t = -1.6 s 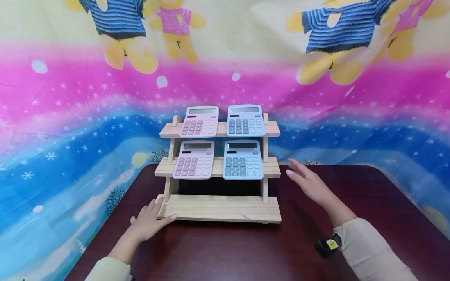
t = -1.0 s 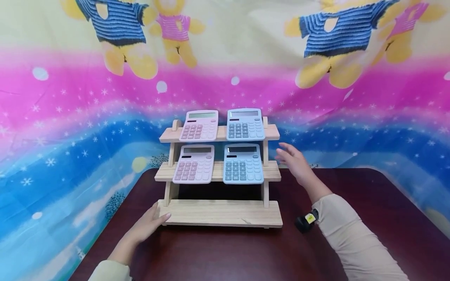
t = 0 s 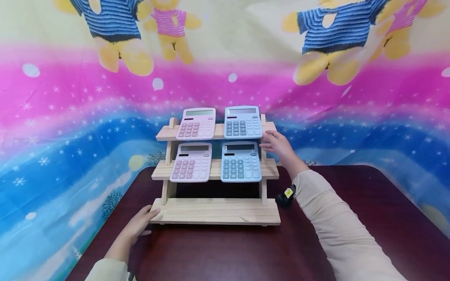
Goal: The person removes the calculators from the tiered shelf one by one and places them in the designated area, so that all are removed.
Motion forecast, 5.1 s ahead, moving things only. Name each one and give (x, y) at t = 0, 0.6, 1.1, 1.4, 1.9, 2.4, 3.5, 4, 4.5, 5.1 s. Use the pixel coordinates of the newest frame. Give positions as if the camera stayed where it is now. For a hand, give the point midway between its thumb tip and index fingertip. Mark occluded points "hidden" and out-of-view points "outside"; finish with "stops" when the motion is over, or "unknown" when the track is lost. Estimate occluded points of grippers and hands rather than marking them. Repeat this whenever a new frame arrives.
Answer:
light blue calculator: (243, 123) (243, 123) (244, 123) (244, 123) (246, 124) (253, 125) (279, 134) (293, 145) (304, 156) (310, 167)
right hand: (268, 132) (264, 130) (265, 130) (263, 130) (266, 132) (276, 134) (304, 145) (322, 160) (333, 173) (338, 186)

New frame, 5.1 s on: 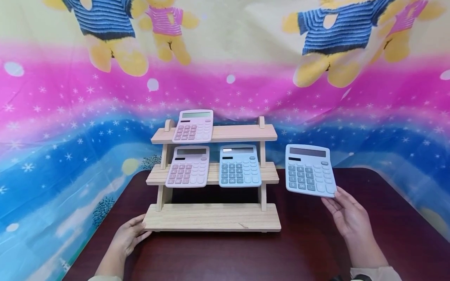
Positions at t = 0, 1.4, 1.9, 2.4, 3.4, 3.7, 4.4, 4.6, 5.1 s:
light blue calculator: (310, 170) (298, 187) (296, 191) (295, 193) (296, 193) stops
right hand: (339, 190) (323, 199) (321, 202) (320, 203) (323, 206) (323, 210) (323, 213) (325, 213) (324, 208)

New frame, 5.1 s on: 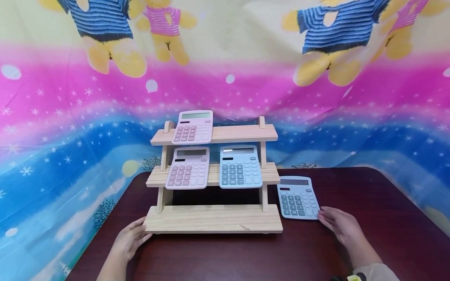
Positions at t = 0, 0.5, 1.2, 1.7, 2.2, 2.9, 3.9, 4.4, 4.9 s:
right hand: (327, 209) (321, 200) (304, 188) (295, 177) (281, 167) (259, 156) (231, 142) (217, 138) (210, 138)

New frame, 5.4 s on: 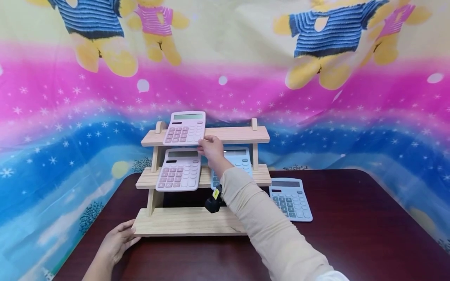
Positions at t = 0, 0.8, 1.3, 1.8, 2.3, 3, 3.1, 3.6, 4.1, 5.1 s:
pink calculator: (185, 128) (191, 132) (198, 136) (211, 141) (232, 143) (261, 146) (264, 148) (281, 153) (293, 159) (305, 169)
right hand: (202, 139) (207, 141) (219, 145) (235, 152) (257, 157) (288, 162) (290, 163) (311, 171) (322, 180) (335, 188)

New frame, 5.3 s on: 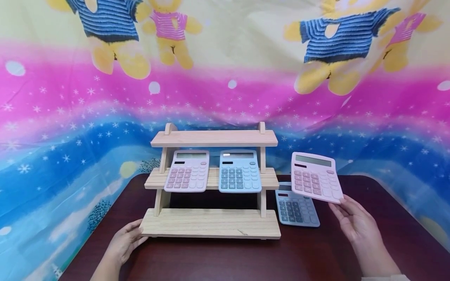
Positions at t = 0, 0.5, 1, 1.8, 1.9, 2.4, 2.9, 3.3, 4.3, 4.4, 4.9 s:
pink calculator: (316, 177) (328, 182) (336, 189) (342, 199) (342, 201) (341, 204) (340, 206) (343, 204) (344, 208) stops
right hand: (346, 197) (355, 203) (363, 210) (370, 217) (370, 217) (369, 220) (371, 219) (376, 218) (379, 229) (378, 229) (384, 231)

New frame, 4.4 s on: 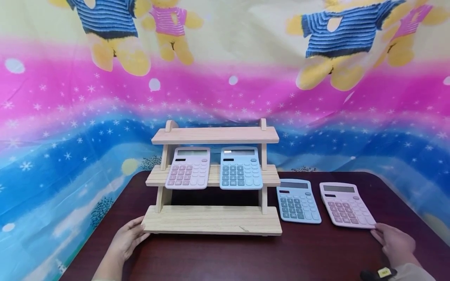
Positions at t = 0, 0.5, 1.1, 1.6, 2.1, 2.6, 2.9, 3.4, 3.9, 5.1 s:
right hand: (381, 227) (386, 228) (366, 213) (346, 204) (328, 200) (310, 197) (303, 194) (287, 193) (271, 191) (259, 182)

